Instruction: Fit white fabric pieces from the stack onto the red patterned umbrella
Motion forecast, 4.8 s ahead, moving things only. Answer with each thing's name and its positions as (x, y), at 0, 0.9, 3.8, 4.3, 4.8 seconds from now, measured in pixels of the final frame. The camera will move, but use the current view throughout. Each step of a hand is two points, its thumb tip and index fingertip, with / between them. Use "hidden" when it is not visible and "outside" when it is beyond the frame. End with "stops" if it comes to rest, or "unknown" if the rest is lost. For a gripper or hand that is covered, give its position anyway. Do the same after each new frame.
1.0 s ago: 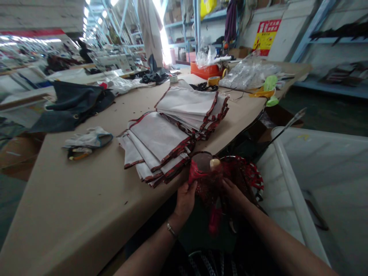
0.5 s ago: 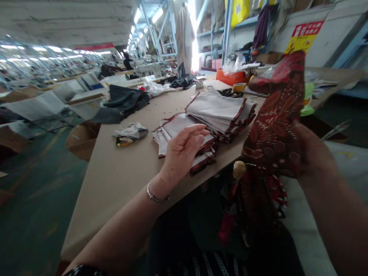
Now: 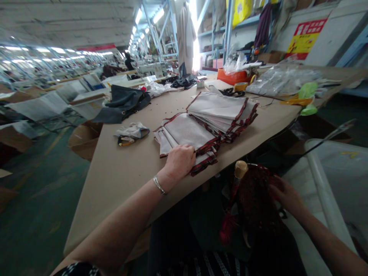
red patterned fabric sleeve with white reverse: (268, 151) (246, 214) (246, 214) (246, 214) hidden
red patterned fabric sleeve with white reverse: (189, 133) (181, 138) (229, 176) (245, 189) (258, 201)
left hand: (194, 153)/(192, 156) (183, 165)/(185, 169) (213, 176)/(211, 180) (217, 147)/(211, 139) (185, 163)/(186, 162)

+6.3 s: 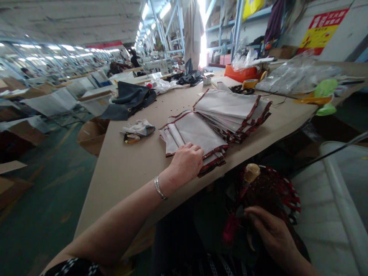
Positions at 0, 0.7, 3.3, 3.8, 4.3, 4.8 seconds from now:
red patterned fabric sleeve with white reverse: (198, 134) (196, 135) (251, 187) (251, 182) (239, 173) (232, 175)
left hand: (202, 159)/(201, 160) (196, 153)/(196, 156) (240, 178)/(240, 175) (261, 186)/(254, 166) (231, 171)/(230, 171) (228, 175)/(225, 170)
right hand: (251, 217)/(245, 214) (217, 171)/(211, 163) unknown

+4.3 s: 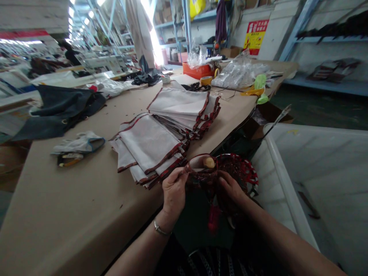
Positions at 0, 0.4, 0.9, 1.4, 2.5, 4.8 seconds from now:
red patterned fabric sleeve with white reverse: (202, 170) (195, 174) (256, 128) (231, 191) (233, 175) (233, 175)
red patterned fabric sleeve with white reverse: (148, 141) (148, 141) (148, 141) (150, 143) (136, 162) (199, 185)
left hand: (191, 172)/(191, 171) (189, 176)/(188, 171) (155, 163)/(157, 160) (148, 175)/(152, 177) (119, 200)/(121, 204) (184, 178)/(186, 180)
right hand: (218, 179)/(216, 173) (211, 176)/(208, 176) (261, 123)/(249, 116) (237, 170)/(237, 165) (171, 164)/(163, 159) unknown

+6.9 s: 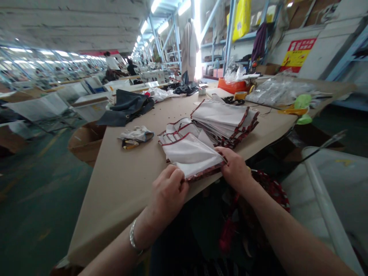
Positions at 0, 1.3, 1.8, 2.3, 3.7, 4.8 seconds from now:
red patterned fabric sleeve with white reverse: (193, 156) (241, 177) (239, 181) (238, 184) (260, 205) (267, 188)
left hand: (182, 180)/(183, 185) (235, 174)/(236, 176) unknown
right hand: (223, 163)/(214, 152) (241, 167)/(241, 169) unknown

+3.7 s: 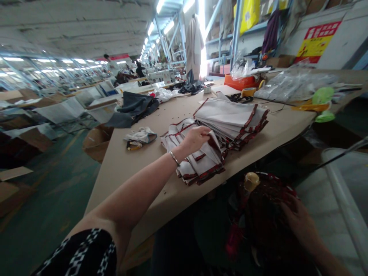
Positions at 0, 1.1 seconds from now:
red patterned fabric sleeve with white reverse: (269, 213) (277, 201)
left hand: (207, 138)/(211, 132) (225, 135)/(226, 135)
right hand: (280, 202)/(283, 196) (245, 212)/(240, 212)

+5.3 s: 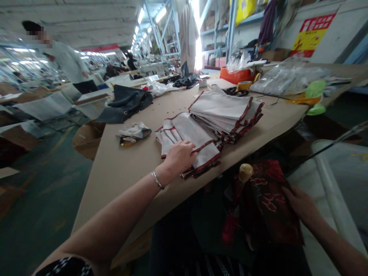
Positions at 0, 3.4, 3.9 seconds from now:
red patterned fabric sleeve with white reverse: (269, 202) (270, 193) (270, 193)
red patterned fabric sleeve with white reverse: (190, 136) (240, 175) (307, 116)
left hand: (195, 153)/(194, 152) (223, 167)/(223, 168) (202, 112)/(208, 105)
right hand: (281, 186)/(280, 186) (242, 189)/(241, 188) (301, 119)/(295, 115)

